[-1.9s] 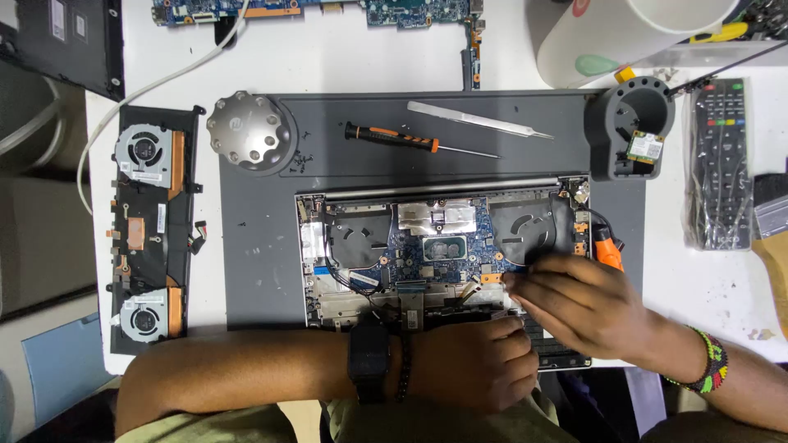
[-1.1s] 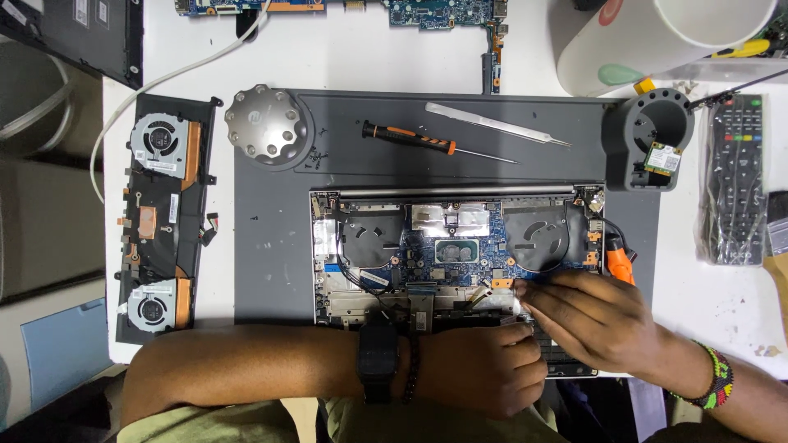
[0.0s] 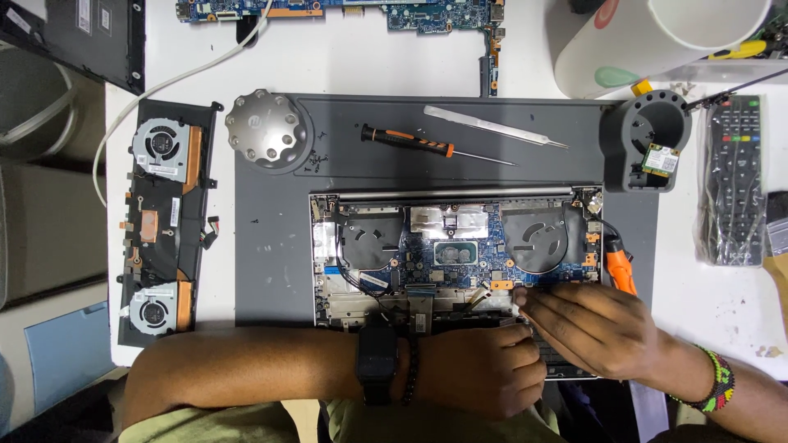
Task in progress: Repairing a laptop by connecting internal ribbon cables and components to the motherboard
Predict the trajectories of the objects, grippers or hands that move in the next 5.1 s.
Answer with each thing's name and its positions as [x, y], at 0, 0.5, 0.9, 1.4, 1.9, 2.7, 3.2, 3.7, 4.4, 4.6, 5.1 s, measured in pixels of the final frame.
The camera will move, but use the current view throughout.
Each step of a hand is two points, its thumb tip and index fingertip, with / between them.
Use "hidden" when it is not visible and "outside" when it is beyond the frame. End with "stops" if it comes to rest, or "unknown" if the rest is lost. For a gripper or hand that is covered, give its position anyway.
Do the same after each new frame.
left hand: [544, 382]/[514, 381] [546, 381]/[516, 380] [541, 378]/[519, 377] [543, 385]/[519, 381] [543, 389]/[514, 385] [536, 400]/[531, 381] [530, 419]/[530, 393] [513, 429]/[532, 406] [509, 431]/[513, 403] [511, 417]/[521, 404] [508, 424]/[519, 409]
right hand: [534, 319]/[526, 304] [533, 314]/[527, 301] [531, 315]/[530, 302] [533, 315]/[528, 300] [546, 296]/[552, 290] [587, 278]/[573, 261] [539, 291]/[549, 297] [580, 284]/[564, 281] [544, 274]/[553, 266] [522, 301]/[534, 283] [527, 307]/[512, 300]

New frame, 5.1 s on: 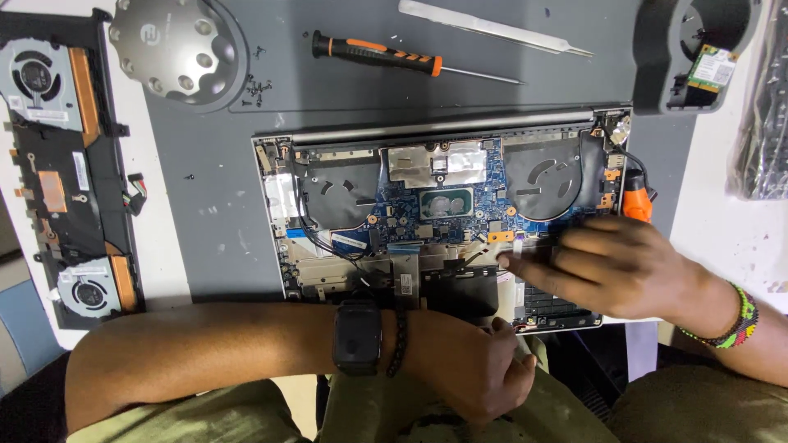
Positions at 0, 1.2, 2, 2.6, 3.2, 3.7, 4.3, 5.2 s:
left hand: [506, 377]/[517, 362] [486, 289]/[484, 272] [493, 308]/[489, 292] [480, 300]/[476, 294] [482, 298]/[477, 288] [495, 300]/[477, 296] [488, 310]/[475, 289] [482, 269]/[468, 268]
right hand: [533, 263]/[516, 257] [546, 267]/[560, 261] [538, 268]/[537, 259] [521, 272]/[513, 246] [514, 261]/[509, 243] [512, 251]/[517, 244] [480, 253]/[498, 229] [542, 237]/[555, 220]

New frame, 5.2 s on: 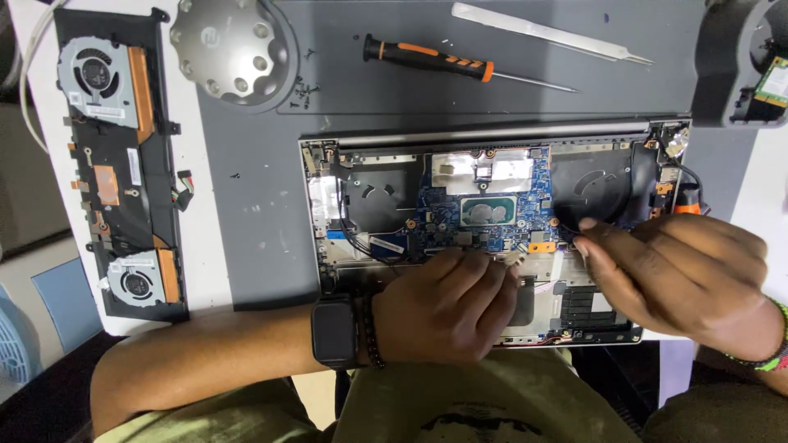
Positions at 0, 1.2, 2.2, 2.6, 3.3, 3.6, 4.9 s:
left hand: [520, 279]/[505, 276] [520, 299]/[514, 269] stops
right hand: [584, 249]/[598, 231] [577, 244]/[583, 235] [575, 252]/[583, 241] [576, 252]/[582, 238] [572, 255]/[581, 237] [550, 261]/[562, 247] [549, 273]/[535, 263]

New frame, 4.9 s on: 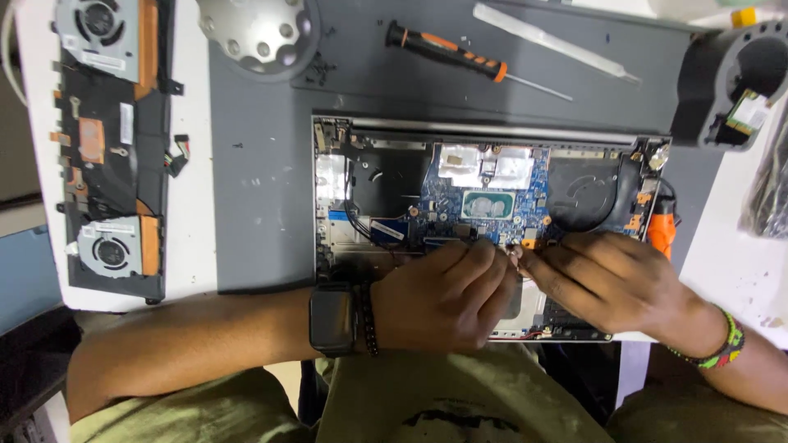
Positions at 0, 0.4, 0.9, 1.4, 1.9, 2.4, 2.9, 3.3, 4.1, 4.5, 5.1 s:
left hand: [519, 287]/[507, 263] [520, 286]/[510, 261] [519, 279]/[508, 262] [523, 285]/[509, 266] [517, 284]/[510, 265] [519, 300]/[518, 282] [525, 301]/[535, 285] [521, 302]/[533, 281] [521, 301]/[535, 279] [526, 302]/[526, 283] [520, 302]/[516, 288]

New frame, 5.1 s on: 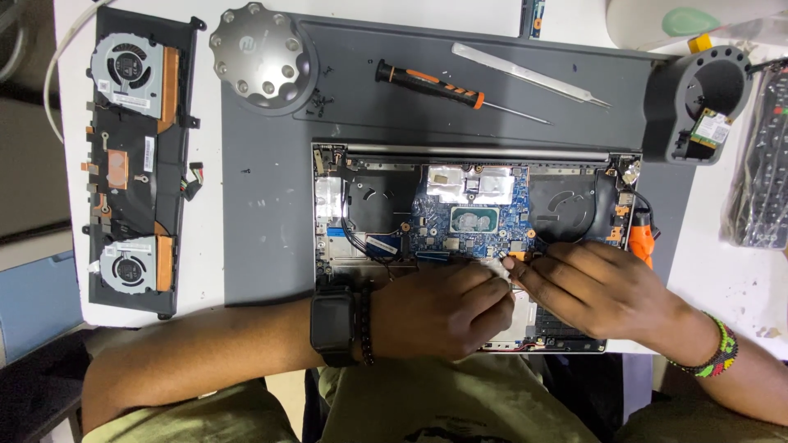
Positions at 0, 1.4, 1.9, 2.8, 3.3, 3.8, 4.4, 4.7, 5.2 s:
left hand: [506, 310]/[502, 297] [497, 310]/[497, 277] [499, 302]/[496, 282] [497, 293]/[497, 265] [499, 293]/[501, 278] [503, 279]/[483, 287] [495, 279]/[475, 284] [488, 277]/[471, 280] [483, 279]/[466, 296]
right hand: [531, 280]/[517, 267] [526, 279]/[520, 268] [526, 278]/[522, 268] [530, 275]/[517, 264] [534, 274]/[520, 267] [517, 263]/[526, 259] [513, 262]/[514, 254] [514, 261]/[511, 252] [521, 274]/[510, 261]

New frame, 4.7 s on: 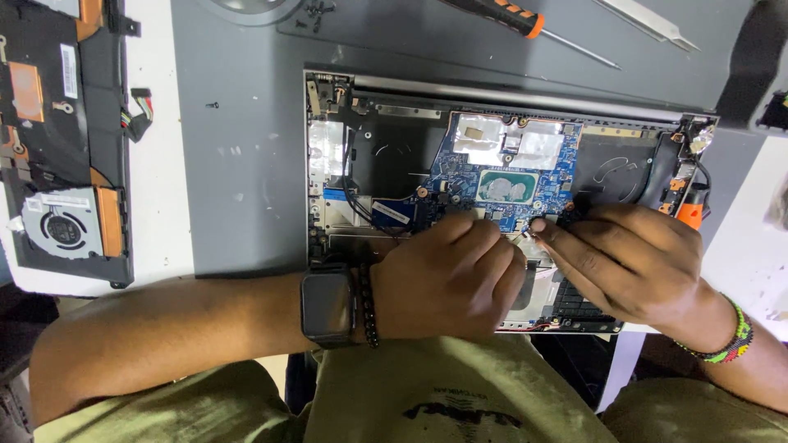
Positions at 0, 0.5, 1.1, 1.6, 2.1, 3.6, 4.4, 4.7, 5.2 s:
left hand: [524, 261]/[497, 259] [517, 262]/[489, 277] [520, 264]/[497, 266] [519, 262]/[494, 270] [519, 261]/[507, 249] [521, 267]/[505, 250] [512, 249]/[491, 264] [497, 240]/[484, 266] [501, 244]/[484, 269]
right hand: [546, 237]/[546, 227] [552, 253]/[541, 236] [563, 249]/[543, 237] [560, 256]/[538, 240] [546, 242]/[541, 244] [547, 251]/[536, 245] [559, 247]/[537, 236] [562, 249]/[538, 236] [543, 241]/[550, 228]

